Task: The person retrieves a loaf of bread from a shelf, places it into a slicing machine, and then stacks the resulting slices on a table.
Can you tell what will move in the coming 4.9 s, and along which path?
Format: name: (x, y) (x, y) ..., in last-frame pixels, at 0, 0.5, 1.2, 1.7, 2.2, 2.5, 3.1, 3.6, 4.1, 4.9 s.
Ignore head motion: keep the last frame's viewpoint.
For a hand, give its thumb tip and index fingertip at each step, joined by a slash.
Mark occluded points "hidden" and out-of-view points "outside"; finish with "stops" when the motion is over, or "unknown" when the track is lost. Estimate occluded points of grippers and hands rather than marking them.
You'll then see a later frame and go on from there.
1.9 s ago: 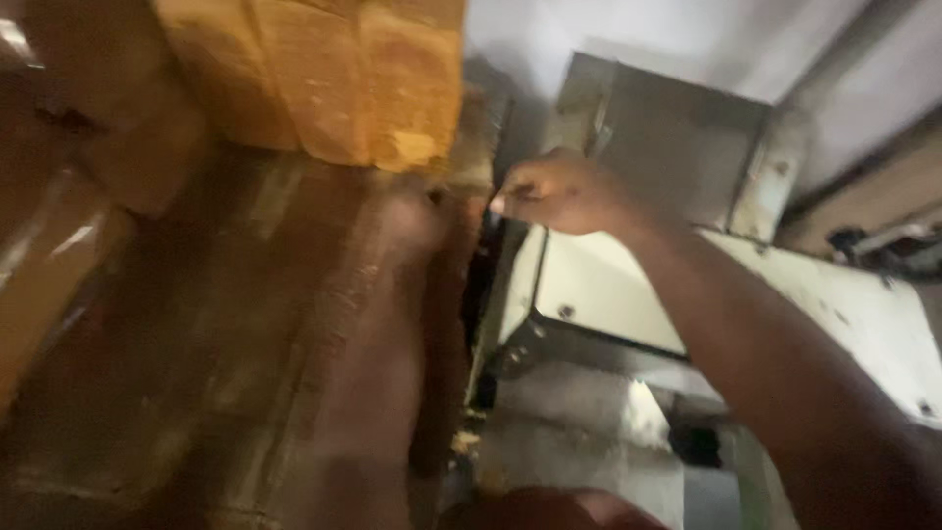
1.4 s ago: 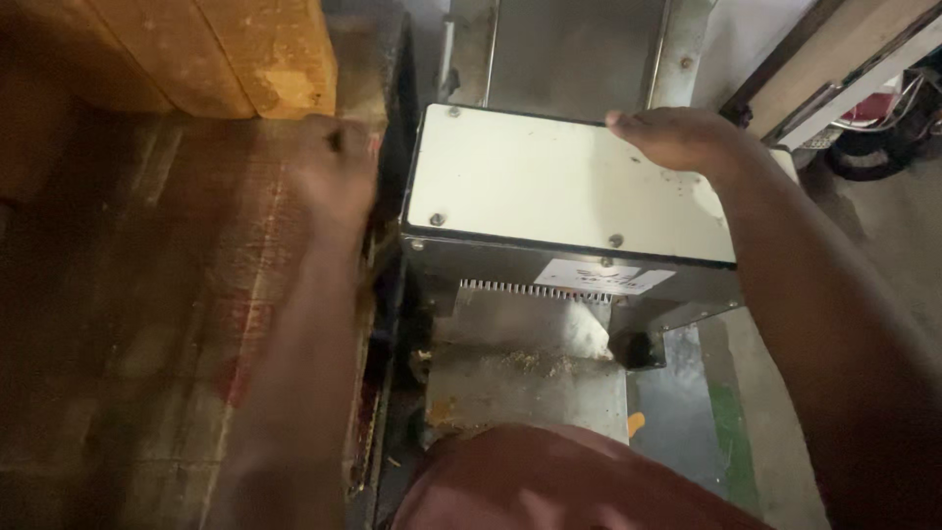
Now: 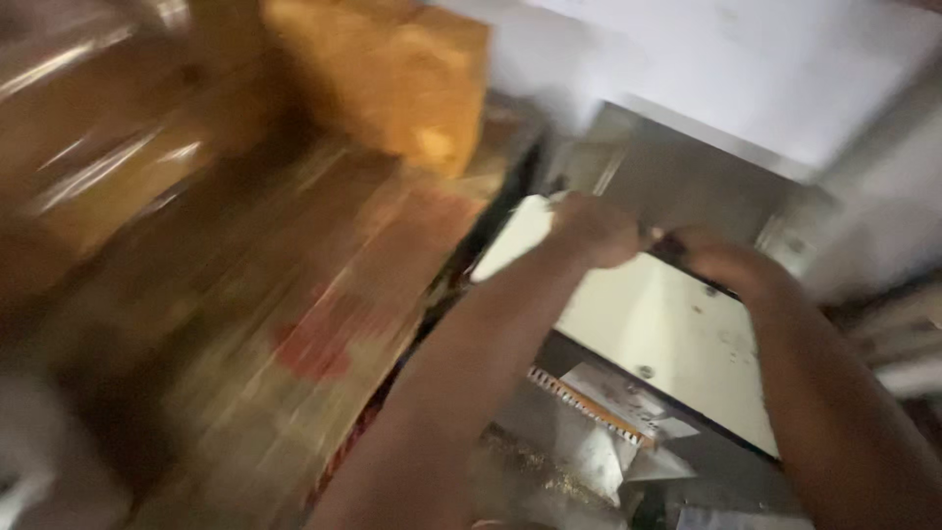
golden bread loaf with torn crust: hidden hidden hidden hidden hidden hidden hidden outside outside (817, 150)
left hand: (661, 236)/(627, 225) (392, 468)/(375, 450) unknown
right hand: (659, 262)/(655, 253) (169, 408)/(169, 388) outside unknown

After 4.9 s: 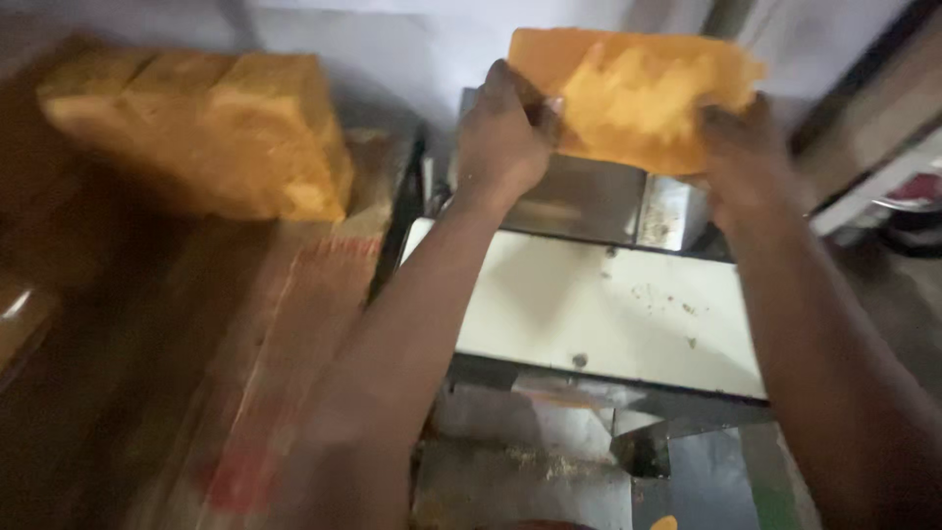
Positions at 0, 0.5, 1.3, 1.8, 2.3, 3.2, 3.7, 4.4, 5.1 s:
golden bread loaf with torn crust: (633, 100) (565, 194) (557, 211) (546, 211) (564, 219) hidden hidden hidden hidden
left hand: (555, 105)/(511, 75) (523, 192)/(520, 195) (513, 204)/(505, 204) (518, 201)/(510, 202) (530, 180)/(521, 178) outside unknown
right hand: (706, 118)/(720, 107) (598, 182)/(620, 151) (576, 213)/(575, 199) (574, 219)/(554, 205) (557, 215)/(549, 195) unknown

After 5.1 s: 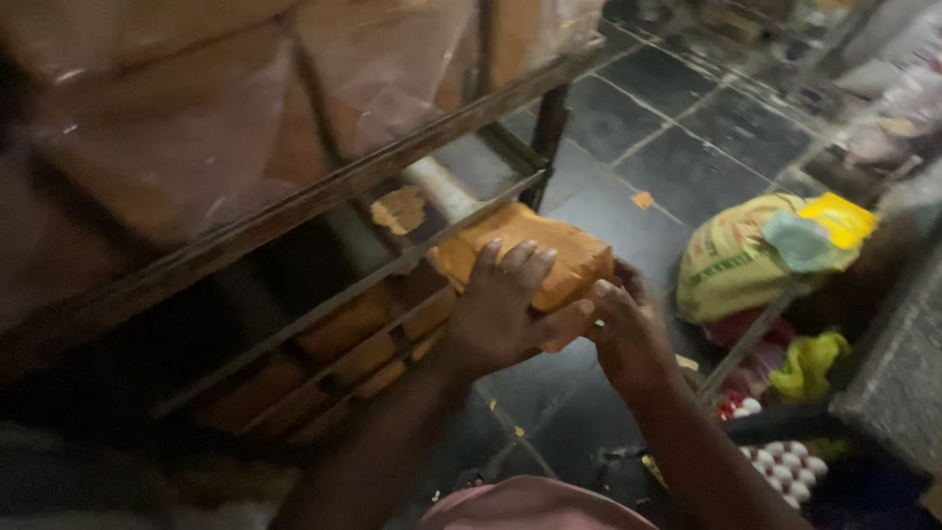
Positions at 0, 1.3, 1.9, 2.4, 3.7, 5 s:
golden bread loaf with pale patch: (530, 265) outside hidden hidden hidden hidden
left hand: (564, 322)/(586, 303) outside unknown
right hand: (605, 282)/(599, 259) outside unknown

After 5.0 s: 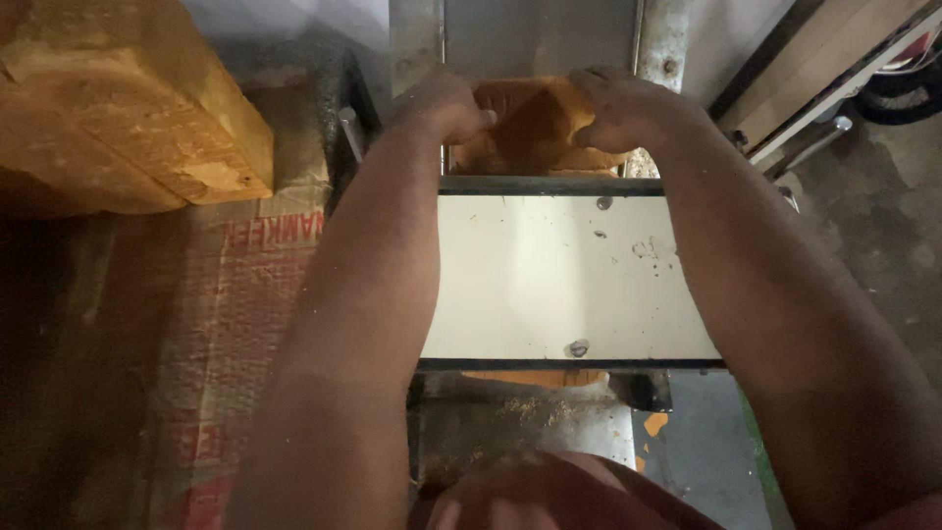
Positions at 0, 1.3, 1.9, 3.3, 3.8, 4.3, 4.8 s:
golden bread loaf: (533, 378) (533, 378) (533, 386) (528, 360) stops
left hand: (493, 118)/(476, 94) (527, 483)/(519, 482) (495, 390)/(432, 369) (489, 358)/(478, 343) (484, 371)/(470, 347) (490, 371)/(487, 350) (484, 368)/(487, 356)
right hand: (576, 143)/(579, 68) outside (584, 393)/(588, 361) (566, 375)/(573, 348) (564, 373)/(571, 354) stops

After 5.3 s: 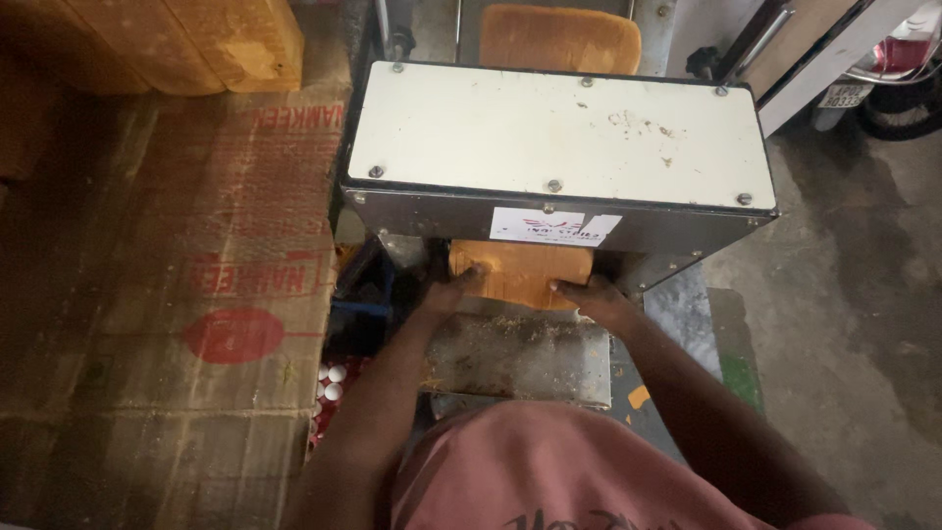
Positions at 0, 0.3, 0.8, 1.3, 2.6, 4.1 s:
golden bread loaf: (520, 274) (520, 276) (520, 286) (488, 330) (83, 234) (28, 71)
golden bread loaf with pale patch: (559, 40) (559, 40) (559, 40) (559, 40) (559, 40) (521, 58)
left hand: (479, 267)/(466, 267) (476, 270)/(463, 270) (480, 287)/(468, 281) (426, 323)/(424, 321) (247, 313)/(145, 317) (139, 141)/(98, 153)
right hand: (554, 284)/(562, 284) (554, 289)/(556, 285) (554, 300)/(557, 298) (552, 364)/(552, 310) (96, 330)/outside (567, 76)/(573, 62)

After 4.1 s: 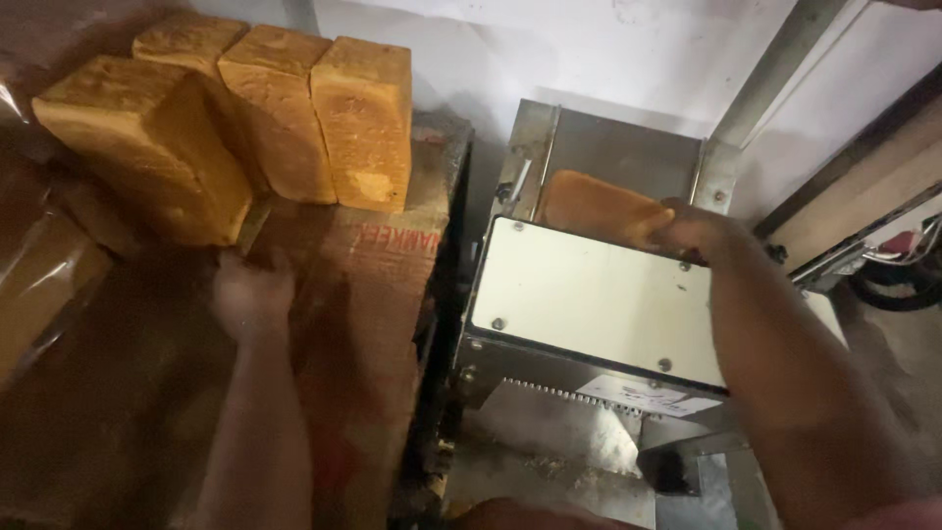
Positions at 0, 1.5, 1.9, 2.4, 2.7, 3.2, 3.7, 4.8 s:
golden bread loaf with pale patch: (603, 208) (599, 220) (601, 222) (602, 222) (604, 223) (602, 225) stops
left hand: (280, 253)/(240, 258) (588, 208)/(578, 205) (579, 209)/(571, 211) (580, 213)/(572, 211) stops
right hand: (654, 236)/(655, 221) (631, 222)/(629, 211) (644, 218)/(639, 207) (642, 213)/(635, 200) (644, 214)/(635, 204) (652, 222)/(636, 211) stops

